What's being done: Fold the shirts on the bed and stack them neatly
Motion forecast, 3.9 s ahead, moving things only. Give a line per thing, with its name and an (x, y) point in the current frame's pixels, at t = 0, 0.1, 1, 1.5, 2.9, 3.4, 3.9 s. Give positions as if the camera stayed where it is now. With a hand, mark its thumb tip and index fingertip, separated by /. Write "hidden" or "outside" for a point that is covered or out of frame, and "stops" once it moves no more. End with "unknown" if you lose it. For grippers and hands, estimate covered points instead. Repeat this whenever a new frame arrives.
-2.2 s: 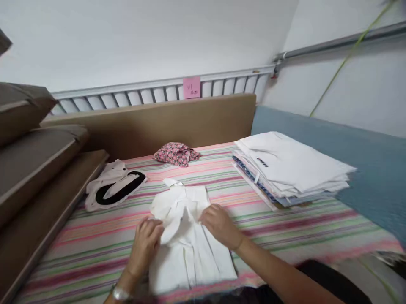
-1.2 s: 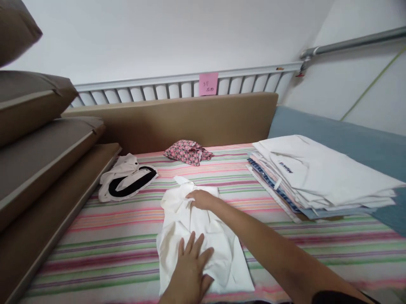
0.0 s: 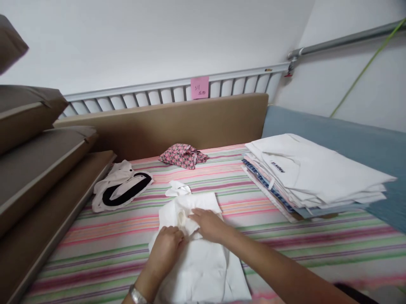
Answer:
white button-up blouse: (198, 249) (199, 249) (195, 234) (193, 236) (189, 254) stops
left hand: (183, 233)/(181, 240) (181, 228)/(180, 228) (171, 232)/(179, 219) (172, 229)/(178, 231) (170, 230)/(163, 222) (156, 230)/(163, 226) (169, 231)/(176, 227)
right hand: (197, 225)/(188, 215) (198, 231)/(188, 219) (184, 195)/(185, 181) (186, 185)/(185, 187) (193, 228)/(189, 229) (186, 227)/(189, 235) (199, 239)/(195, 238)

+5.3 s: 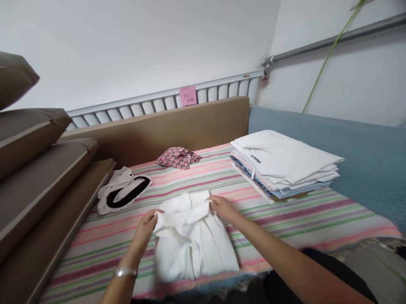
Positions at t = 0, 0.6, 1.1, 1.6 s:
white button-up blouse: (192, 238) (194, 235) (193, 234) (194, 230)
left hand: (160, 217)/(162, 218) (160, 207)/(160, 210) (163, 211)/(162, 215) (161, 215)/(163, 217)
right hand: (211, 205)/(205, 206) (206, 197)/(204, 195) (210, 202)/(212, 207) (210, 199)/(208, 201)

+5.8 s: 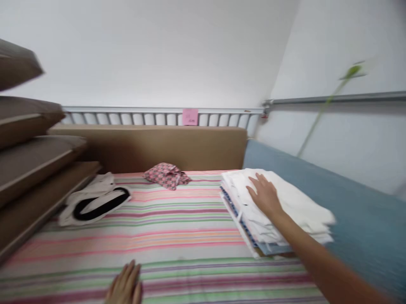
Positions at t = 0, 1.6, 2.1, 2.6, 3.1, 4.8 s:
white T-shirt with black collar: (94, 201) (99, 212) (118, 301) outside outside outside
right hand: (248, 187)/(249, 180) (183, 262)/(183, 247) (184, 269)/(181, 254) outside outside outside

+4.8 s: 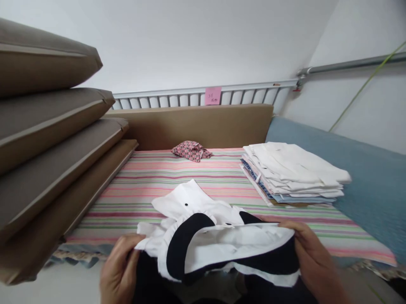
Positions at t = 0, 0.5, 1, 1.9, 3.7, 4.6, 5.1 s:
white T-shirt with black collar: (213, 236) (199, 219) (191, 209) (188, 210) (192, 211) (193, 218) (192, 208)

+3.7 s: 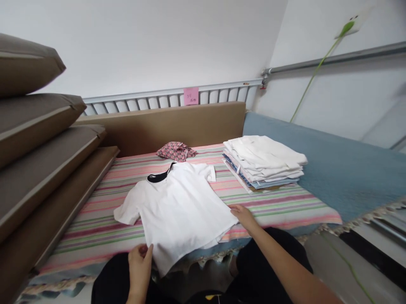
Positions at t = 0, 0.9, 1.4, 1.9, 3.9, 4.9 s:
white T-shirt with black collar: (181, 211) (183, 218) (181, 209) (181, 197) (177, 207) (180, 203)
right hand: (232, 210)/(228, 207) (236, 224)/(233, 218) (203, 211)/(197, 204) (195, 214)/(190, 209) (204, 193)/(200, 193) (205, 163)/(204, 162)

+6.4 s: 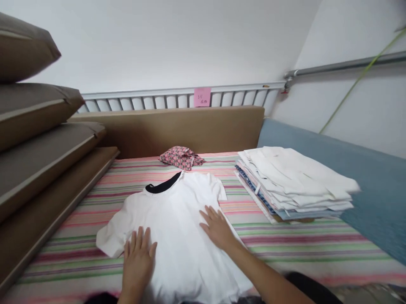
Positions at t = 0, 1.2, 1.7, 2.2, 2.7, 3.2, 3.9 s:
white T-shirt with black collar: (180, 232) (185, 246) (180, 246) (183, 237) (186, 241) stops
left hand: (152, 244)/(148, 229) outside outside (215, 291)/(209, 257) (209, 298)/(224, 266) (218, 299)/(217, 279) (212, 294)/(215, 290)
right hand: (204, 222)/(202, 210) (252, 267)/(251, 266) (251, 266)/(262, 275) (250, 260)/(252, 266) (259, 266)/(251, 259) (233, 296)/(228, 293) (233, 295)/(226, 293)

